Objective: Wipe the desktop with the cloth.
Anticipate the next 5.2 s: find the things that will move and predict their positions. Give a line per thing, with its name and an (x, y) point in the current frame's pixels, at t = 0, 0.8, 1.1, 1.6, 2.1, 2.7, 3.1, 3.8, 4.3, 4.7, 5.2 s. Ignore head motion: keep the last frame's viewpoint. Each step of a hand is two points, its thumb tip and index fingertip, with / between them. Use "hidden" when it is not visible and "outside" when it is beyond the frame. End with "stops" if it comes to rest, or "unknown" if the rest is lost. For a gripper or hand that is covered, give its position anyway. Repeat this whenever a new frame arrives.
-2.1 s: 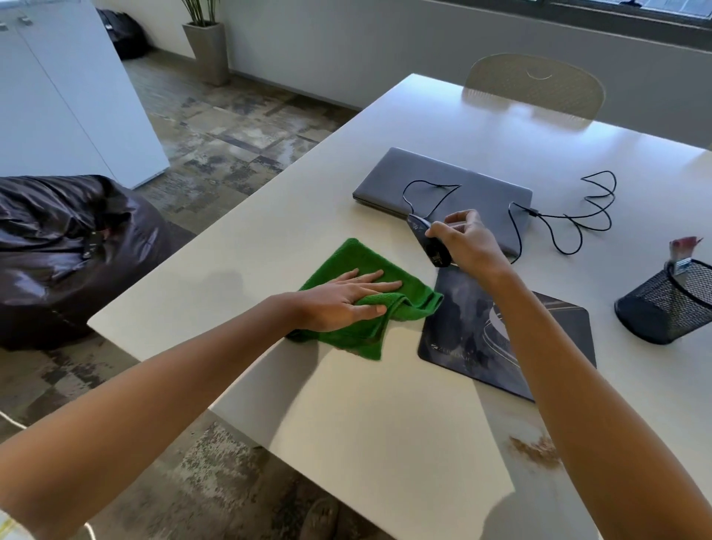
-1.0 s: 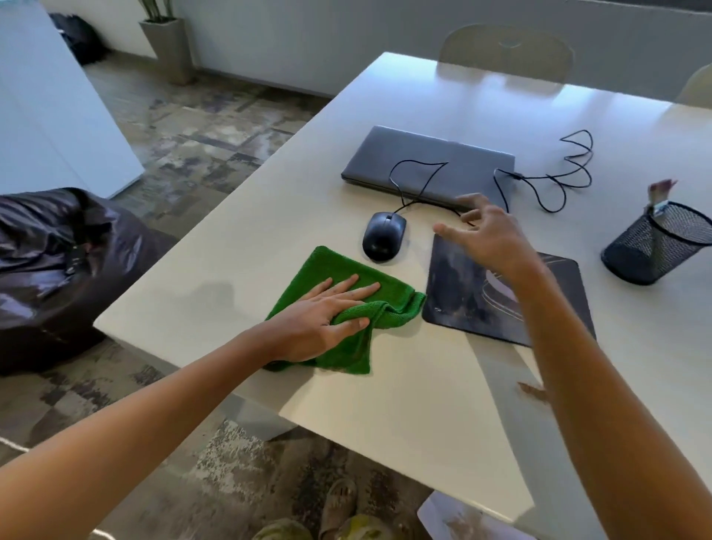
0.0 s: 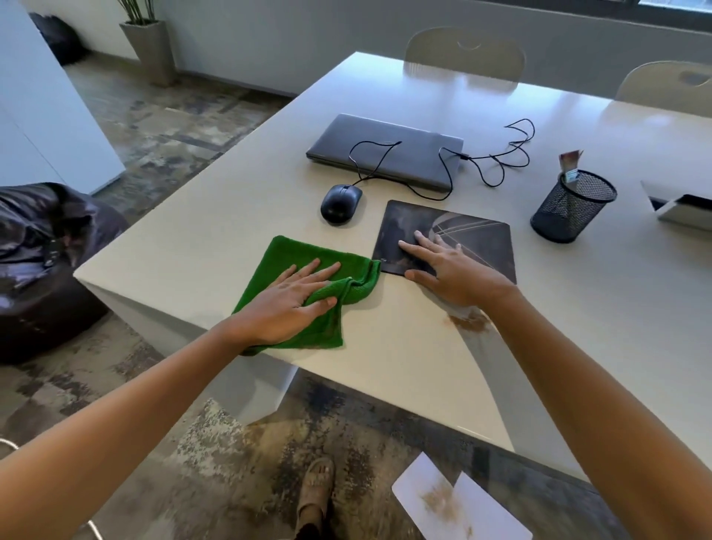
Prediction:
green cloth: (306, 293) (416, 327) (466, 333) (548, 363) (562, 379) (558, 383) (582, 386) (683, 506) (594, 366) (547, 356) (641, 438)
dark patterned mouse pad: (445, 245) (451, 245) (461, 246) (461, 246) (459, 242) (456, 247) (447, 244) stops
left hand: (334, 298)/(346, 271) (459, 304)/(448, 287) (511, 314)/(493, 297) (601, 373)/(590, 346) (448, 281)/(443, 247) (414, 265)/(433, 253) (413, 266)/(422, 253) (442, 293)/(427, 270) (441, 296)/(428, 278) stops
right hand: (407, 269)/(401, 240) (532, 277)/(513, 265) (557, 270)/(534, 259) (643, 288)/(612, 280) (522, 391)/(510, 340) (506, 409)/(506, 328) (526, 376)/(528, 336) (672, 460)/(651, 467) (554, 327)/(536, 294) (528, 360)/(481, 352) (625, 448)/(571, 429)

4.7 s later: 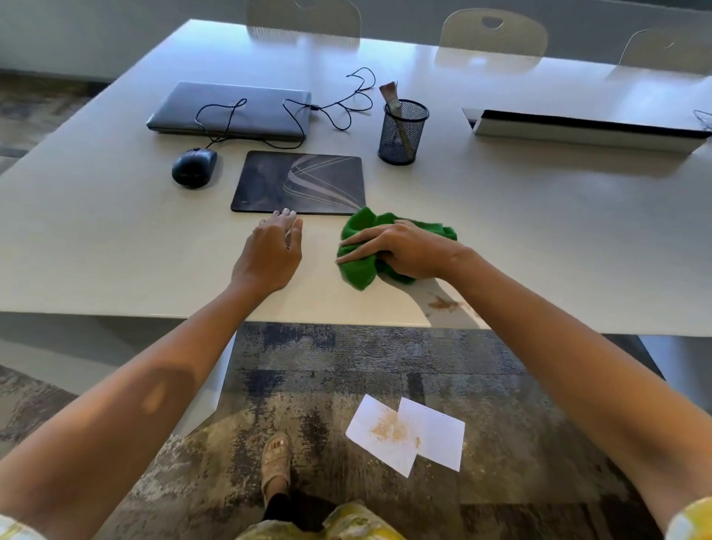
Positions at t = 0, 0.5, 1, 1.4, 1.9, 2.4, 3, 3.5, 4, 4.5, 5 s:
green cloth: (389, 247) (458, 284) (516, 323) (516, 305) (517, 342) (501, 272) (443, 310) (496, 312) (382, 236) (389, 263) (481, 336)
right hand: (378, 256)/(341, 260) (452, 296)/(414, 295) (501, 333)/(470, 326) (510, 291)/(481, 270) (498, 336)/(476, 327) (485, 243)/(475, 225) (408, 299)/(389, 290) (458, 281)/(438, 277) (362, 208)/(348, 200) (370, 236)/(354, 233) (448, 319)/(425, 321)

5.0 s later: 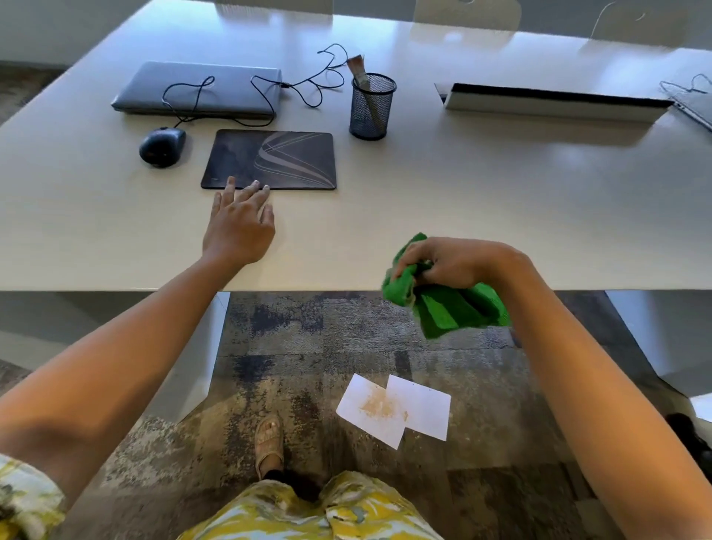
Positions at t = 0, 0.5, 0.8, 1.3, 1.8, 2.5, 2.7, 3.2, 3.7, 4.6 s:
green cloth: (443, 295) (491, 270) (470, 273) (381, 197) (372, 202) (463, 312) (481, 291) (392, 214) (352, 202) (389, 210)
left hand: (266, 206)/(262, 186) (269, 207)/(262, 186) (270, 207)/(262, 185) (266, 178)/(258, 165) (256, 169)/(256, 178) (280, 193)/(259, 176) (279, 191)/(258, 176) (329, 162)/(337, 185) (325, 175)/(331, 170) (347, 170)/(342, 171)
right hand: (412, 281)/(391, 284) (474, 241)/(450, 236) (435, 251)/(420, 252) (376, 165)/(366, 156) (358, 178)/(341, 174) (425, 288)/(406, 287) (443, 260)/(423, 256) (375, 178)/(369, 175) (351, 176)/(360, 140) (412, 177)/(406, 175)

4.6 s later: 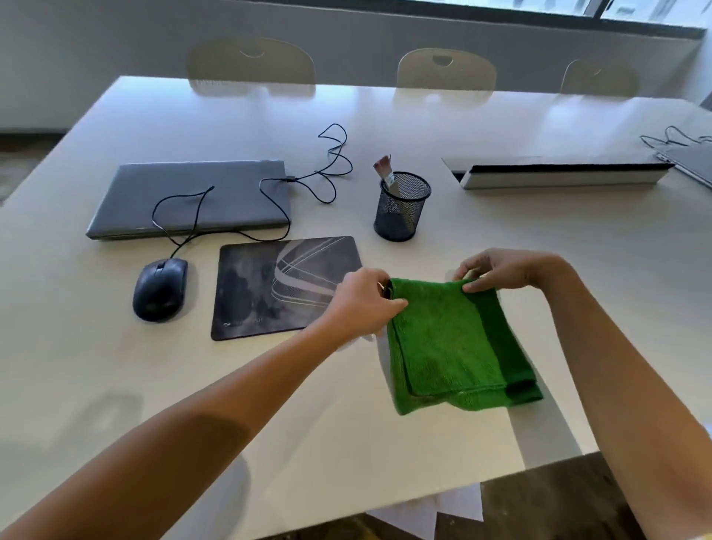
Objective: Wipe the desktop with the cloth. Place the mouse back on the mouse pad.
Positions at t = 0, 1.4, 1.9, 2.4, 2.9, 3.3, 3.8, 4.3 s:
green cloth: (456, 343) (445, 300) (451, 299) stops
black wired mouse: (160, 288) (160, 288) (160, 288) (160, 288) (161, 280) (187, 275) (282, 276) (284, 282)
dark patterned mouse pad: (288, 286) (288, 286) (295, 285) (279, 294) stops
left hand: (401, 300)/(392, 298) (394, 292)/(364, 248) (301, 316)/(258, 263) (271, 321)/(243, 275) (180, 282)/(133, 257) (187, 287)/(162, 254) (266, 288)/(255, 255) (269, 293)/(258, 262)
right hand: (467, 290)/(459, 288) (410, 267)/(419, 236) (315, 267)/(348, 236) (301, 275)/(337, 239) (186, 293)/(186, 262) (217, 289)/(203, 255) (304, 282)/(296, 252) (303, 283)/(301, 256)

